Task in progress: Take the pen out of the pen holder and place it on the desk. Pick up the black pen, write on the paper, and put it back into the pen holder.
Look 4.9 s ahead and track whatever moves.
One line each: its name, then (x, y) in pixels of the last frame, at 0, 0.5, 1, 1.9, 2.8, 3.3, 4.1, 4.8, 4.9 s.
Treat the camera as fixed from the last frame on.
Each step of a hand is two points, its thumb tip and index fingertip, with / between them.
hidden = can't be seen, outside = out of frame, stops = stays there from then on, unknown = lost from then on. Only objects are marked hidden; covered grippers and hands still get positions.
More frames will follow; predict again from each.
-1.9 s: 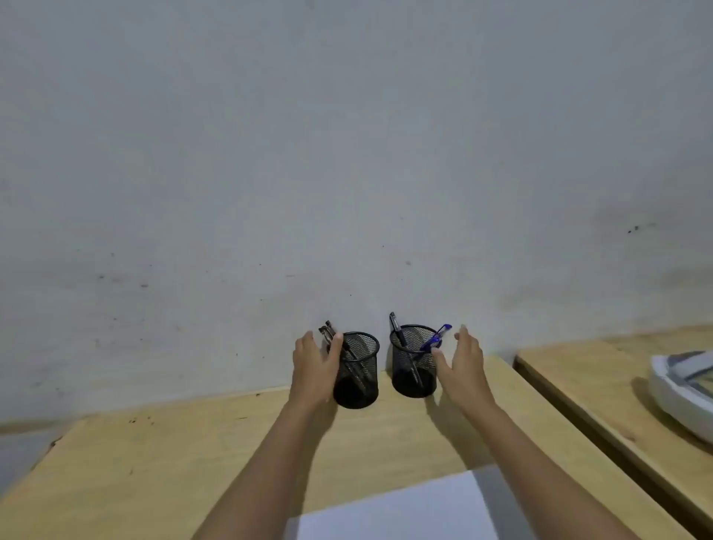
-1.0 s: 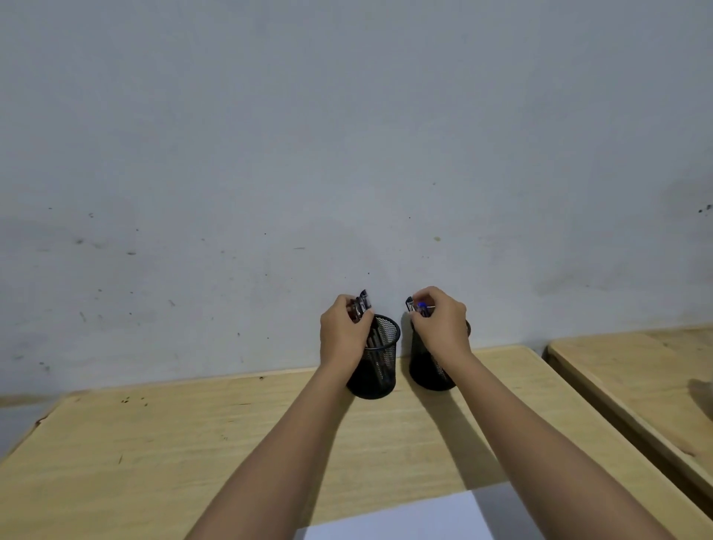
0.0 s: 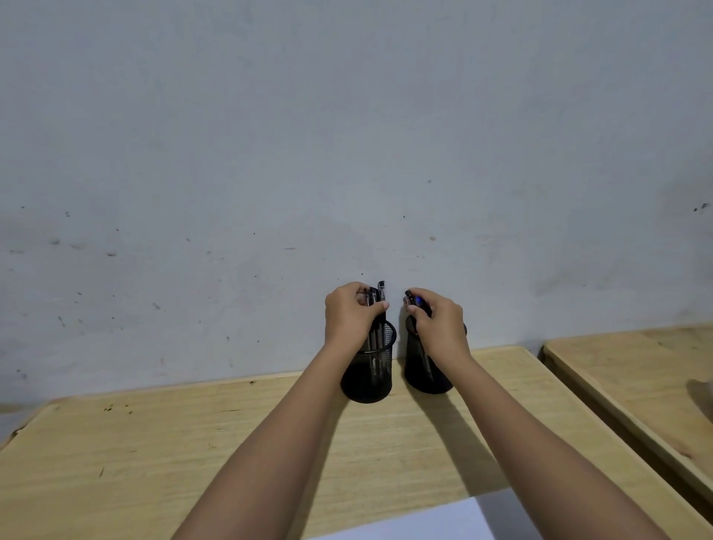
black gel pen: (381, 321) (380, 312) (382, 313) (384, 304) (352, 393) (346, 429) (291, 493) (317, 432) (334, 427)
black gel pen: (375, 324) (373, 318) (373, 321) (371, 313) (343, 463) (329, 454) outside stops
black gel pen: (371, 324) (367, 318) (368, 321) (367, 315) (339, 439) (325, 442) outside stops
bunch of blue and black pens: (420, 317) (418, 315) (411, 320) (426, 313) (451, 412) (456, 421) (458, 441) stops
left hand: (389, 301)/(378, 298) (388, 291)/(378, 284) (389, 294)/(381, 284) (391, 283)/(383, 273) (374, 396)/(372, 370) (352, 436)/(353, 412) outside/(224, 451) (285, 507)/(284, 468) (304, 496)/(311, 484)
right hand: (413, 303)/(405, 291) (418, 305)/(408, 297) (402, 310)/(403, 301) (422, 296)/(413, 286) (441, 386)/(423, 380) (388, 433)/(388, 414) (296, 493)/(289, 466) (307, 444)/(320, 434) (324, 441)/(331, 435)

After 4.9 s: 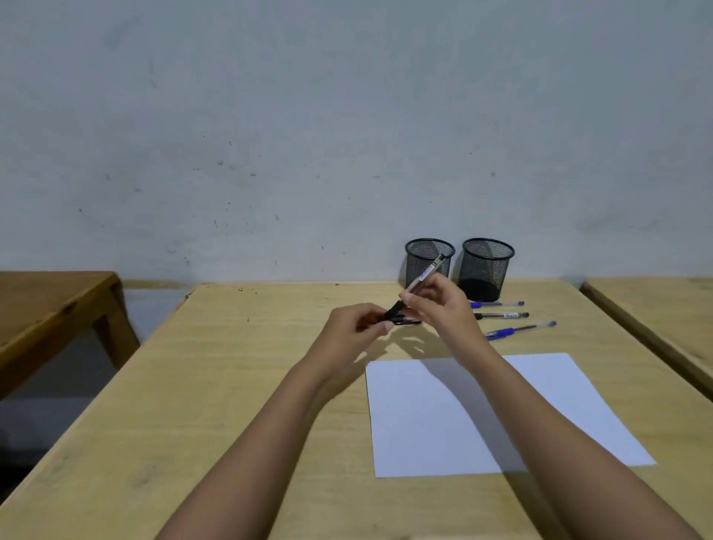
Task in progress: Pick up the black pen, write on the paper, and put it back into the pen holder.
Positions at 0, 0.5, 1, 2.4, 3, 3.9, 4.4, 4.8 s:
black gel pen: (412, 288) (531, 253) (437, 306) (430, 352) (431, 352) (431, 352) (449, 348) (458, 329)
left hand: (392, 326)/(395, 321) (351, 335)/(355, 339) (347, 346)/(345, 343) (417, 419)/(391, 368) (415, 420)/(392, 370) (416, 420)/(393, 370) (413, 400)/(386, 361) (361, 355)/(359, 353)
right hand: (404, 297)/(409, 294) (519, 251)/(525, 252) (423, 304)/(433, 305) (397, 371)/(422, 364) (399, 374)/(421, 363) (398, 368)/(420, 363) (407, 342)/(418, 342) (425, 327)/(429, 323)

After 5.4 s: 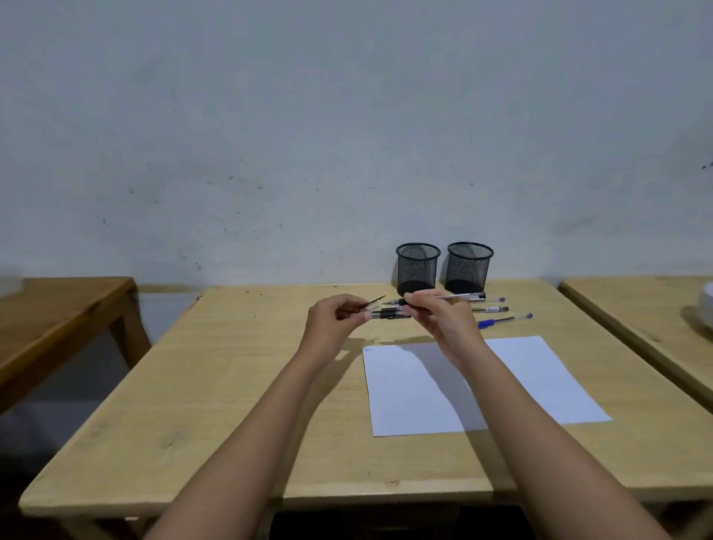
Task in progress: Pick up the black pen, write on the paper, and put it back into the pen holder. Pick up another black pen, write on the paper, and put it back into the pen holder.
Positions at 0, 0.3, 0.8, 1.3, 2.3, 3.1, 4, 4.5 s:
black gel pen: (437, 298) (429, 298) (443, 262) (421, 248) (419, 255) (427, 260) stops
black gel pen: (384, 316) (384, 316) (384, 316) (384, 316) (384, 316) (366, 318) (412, 254) (497, 242)
left hand: (369, 315)/(368, 305) (383, 311)/(383, 301) (397, 274)/(398, 266) (407, 218)/(407, 208) (422, 273)/(414, 254) (355, 325)/(336, 319) (388, 279)/(392, 280) (309, 314)/(313, 325)
right hand: (405, 298)/(410, 296) (403, 298)/(406, 296) (421, 259)/(421, 261) (420, 266)/(420, 251) (411, 240)/(413, 234) (378, 312)/(373, 311) (399, 260)/(401, 260) (483, 241)/(484, 245)

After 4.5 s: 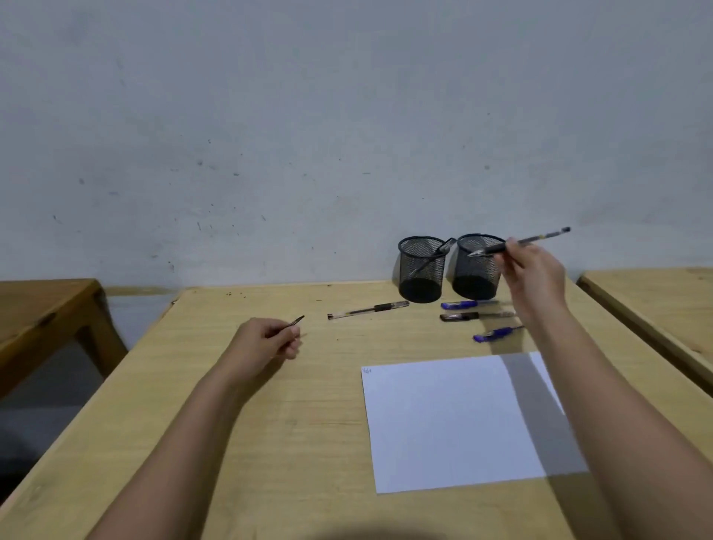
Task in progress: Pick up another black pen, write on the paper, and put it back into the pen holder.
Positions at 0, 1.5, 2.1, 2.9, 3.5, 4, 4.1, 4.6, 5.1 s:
black gel pen: (520, 242) (414, 332) (405, 338) (405, 337) (407, 333) (423, 321) (421, 309) (418, 297) (422, 281)
left hand: (298, 327)/(303, 340) (385, 398)/(369, 350) (384, 400)/(368, 350) (384, 400)/(368, 351) (384, 399)/(367, 349) (343, 348)/(332, 332) (330, 330)/(318, 312) (344, 312)/(347, 309) (378, 298)/(378, 287)
right hand: (504, 241)/(505, 246) (379, 355)/(386, 346) (374, 358)/(386, 350) (376, 355)/(394, 348) (378, 354)/(395, 350) (388, 319)/(388, 309) (389, 309)/(389, 301) (389, 304)/(387, 304) (398, 286)/(396, 285)

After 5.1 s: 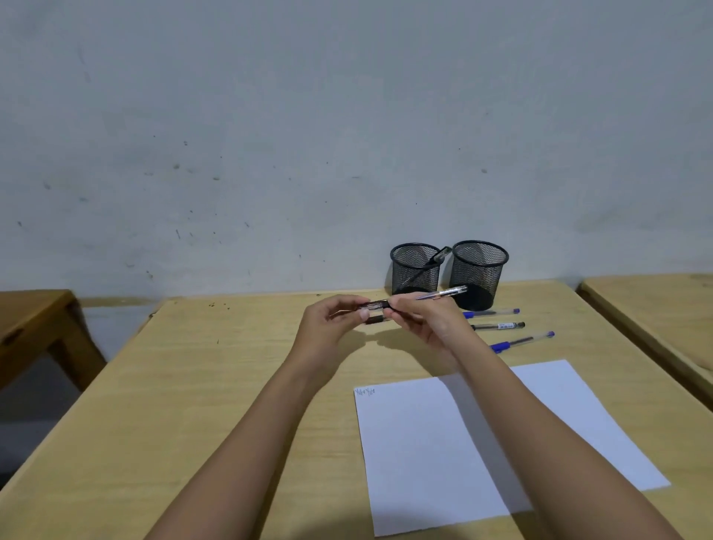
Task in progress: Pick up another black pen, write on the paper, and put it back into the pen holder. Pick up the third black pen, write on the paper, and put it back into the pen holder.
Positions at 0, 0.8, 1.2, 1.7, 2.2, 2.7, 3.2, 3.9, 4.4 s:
black gel pen: (416, 298) (407, 273) (464, 234) (421, 257) (424, 270) stops
black gel pen: (369, 321) (369, 321) (369, 321) (369, 321) (369, 321) (353, 326) (374, 279) (405, 273) (487, 248)
left hand: (368, 314)/(369, 302) (383, 243)/(382, 230) (408, 279)/(382, 258) (417, 283)/(402, 260) (383, 282)/(364, 270) (329, 348)/(297, 339) (360, 321)/(356, 312) (363, 313)/(368, 315) (326, 340)/(330, 339)
right hand: (390, 301)/(388, 300) (417, 295)/(411, 283) (436, 246)/(444, 242) (406, 262)/(406, 264) (396, 240)/(394, 234) (370, 323)/(367, 325) (359, 298)/(366, 292) (385, 288)/(392, 293) (458, 254)/(467, 254)

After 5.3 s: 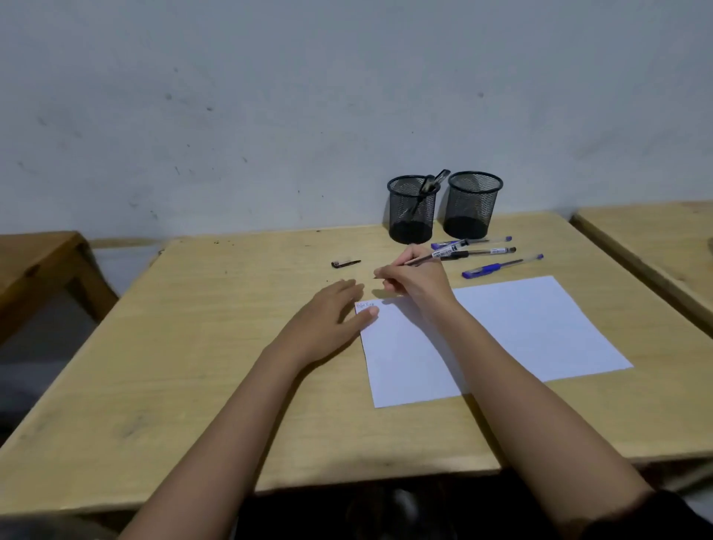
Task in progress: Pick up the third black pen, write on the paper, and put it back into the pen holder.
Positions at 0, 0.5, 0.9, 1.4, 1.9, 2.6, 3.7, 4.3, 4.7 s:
black gel pen: (423, 258) (411, 270) (409, 272) (410, 270) (411, 267) (417, 254) (418, 217) (403, 200) (432, 180)
left hand: (376, 309)/(363, 283) (380, 327)/(361, 285) (380, 327)/(361, 285) (381, 327)/(362, 285) (380, 326)/(361, 285) (347, 280)/(333, 264) (372, 230)/(375, 225) (364, 202)/(365, 196) (403, 149)/(403, 141)
right hand: (375, 275)/(396, 268) (376, 295)/(386, 284) (378, 297)/(391, 289) (379, 296)/(395, 289) (381, 295)/(395, 283) (378, 256)/(381, 250) (390, 222)/(389, 219) (427, 205)/(424, 196) (430, 215)/(434, 201)

